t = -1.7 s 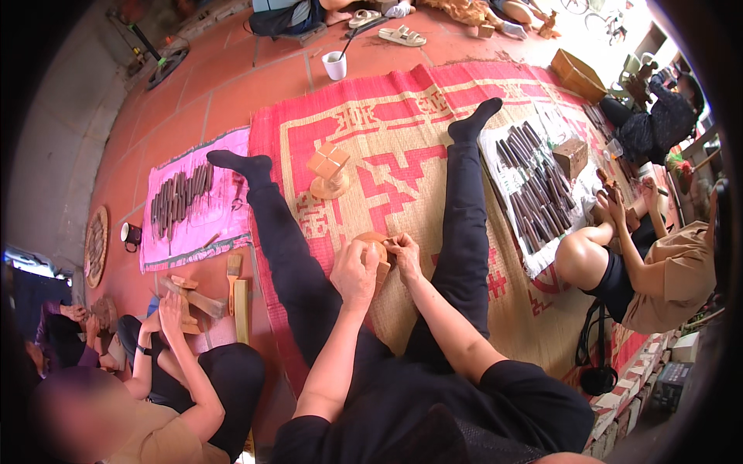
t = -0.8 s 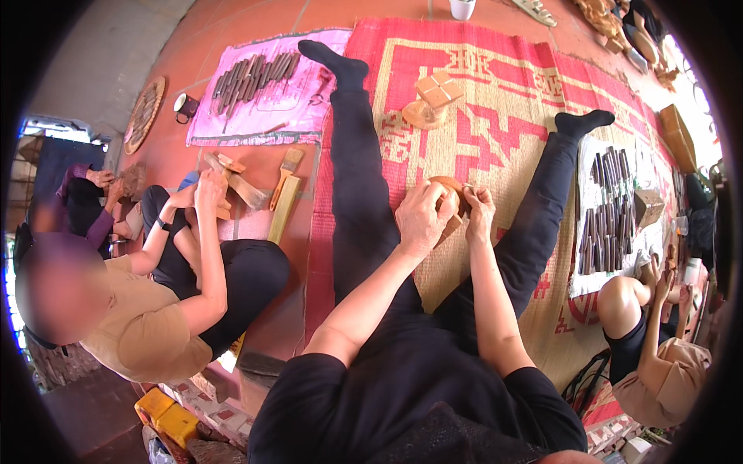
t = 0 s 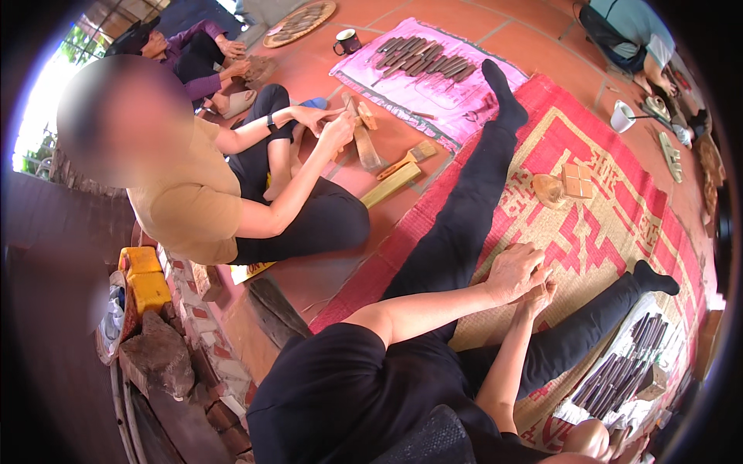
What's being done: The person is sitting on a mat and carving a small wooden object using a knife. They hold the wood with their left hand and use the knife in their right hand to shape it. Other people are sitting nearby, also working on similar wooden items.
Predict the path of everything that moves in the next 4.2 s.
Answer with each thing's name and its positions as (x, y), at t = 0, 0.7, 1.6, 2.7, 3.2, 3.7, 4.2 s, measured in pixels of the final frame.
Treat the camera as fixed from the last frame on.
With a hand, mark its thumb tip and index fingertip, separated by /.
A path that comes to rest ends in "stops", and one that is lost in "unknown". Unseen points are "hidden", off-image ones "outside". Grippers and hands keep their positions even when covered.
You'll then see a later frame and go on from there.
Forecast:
carved wooden figurine: (528, 290) (535, 284) (537, 275) stops
small carving knife: (546, 284) (538, 280) (547, 269) (545, 266) (541, 261) stops
left hand: (545, 271)/(538, 267) (546, 272)/(542, 267) (549, 298)/(540, 286) (545, 284)/(534, 277) (538, 292)/(529, 286) (541, 289)/(532, 283) (542, 285)/(533, 279)
right hand: (541, 273)/(544, 278) (533, 275)/(535, 281) (544, 265)/(545, 271) (549, 258)/(548, 264) (544, 257)/(544, 261) stops

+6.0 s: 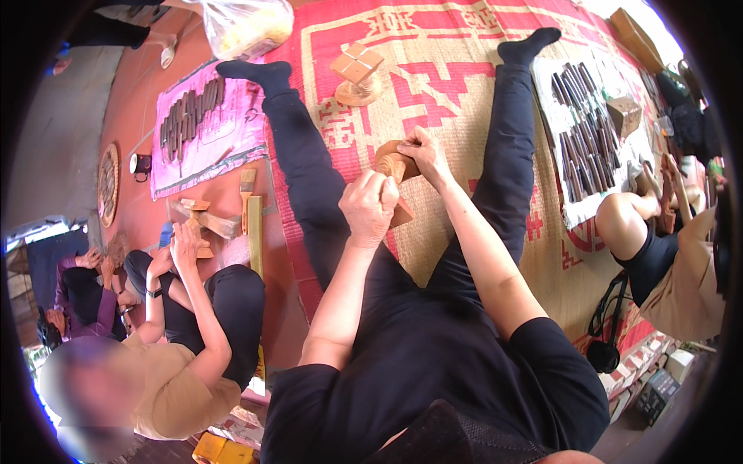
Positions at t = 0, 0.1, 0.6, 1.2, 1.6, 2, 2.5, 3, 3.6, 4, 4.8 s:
small carving knife: (405, 144) (408, 138) (417, 141) (431, 135) (418, 147) (421, 136) (416, 136) (413, 135) (416, 133) (419, 143) (426, 137)
left hand: (390, 178)/(384, 187) (391, 173)/(386, 181) (398, 171)/(391, 181) (395, 166)/(390, 172) (373, 163)/(370, 171) (391, 162)/(388, 168) (398, 164)/(392, 170) (389, 161)/(385, 169) (382, 161)/(378, 168) (373, 155)/(372, 162) (382, 154)/(379, 163)
right hand: (398, 147)/(405, 146) (401, 137)/(408, 138) (411, 140)/(418, 143) (425, 129)/(430, 133) (415, 142)/(422, 147) (415, 133)/(422, 137) (411, 135)/(416, 136) (409, 138)/(417, 139) (411, 134)/(418, 134) (414, 142)/(419, 145) (420, 130)/(426, 135)

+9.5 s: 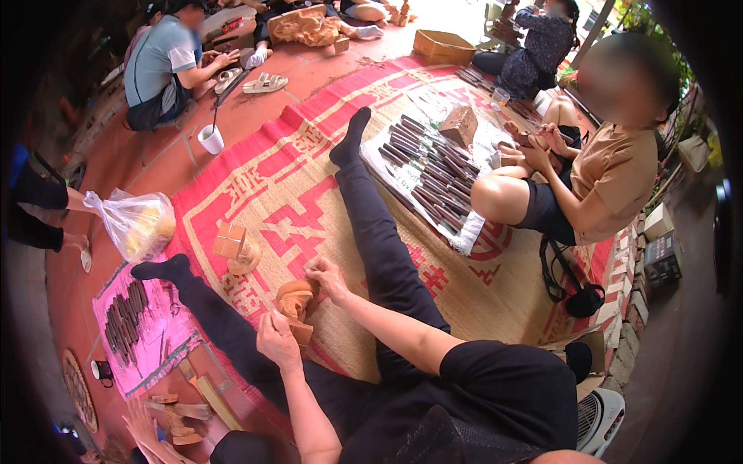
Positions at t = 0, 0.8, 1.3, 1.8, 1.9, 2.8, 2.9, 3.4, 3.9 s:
carved wooden figurine: (294, 305) (298, 302) (294, 300) (293, 304) (294, 304) (291, 306) (296, 302) (297, 305) (308, 310)
small carving knife: (309, 271) (312, 265) (310, 269) (298, 282) (299, 282) (294, 284) (299, 275) (305, 272) (314, 267)
left hand: (275, 312)/(277, 317) (284, 308)/(285, 314) (278, 309)/(281, 319) (283, 310)/(284, 318) (284, 309)/(285, 317) (284, 312)/(285, 320) (288, 309)/(288, 319) (299, 310)/(297, 316) (320, 319)/(316, 329)
right hand: (304, 272)/(308, 272) (311, 265)/(314, 265) (307, 270)/(310, 271) (296, 286)/(298, 283) (295, 289)/(299, 285) (293, 289)/(298, 284) (297, 281)/(302, 277) (299, 272)/(305, 269) (309, 266)/(315, 268)

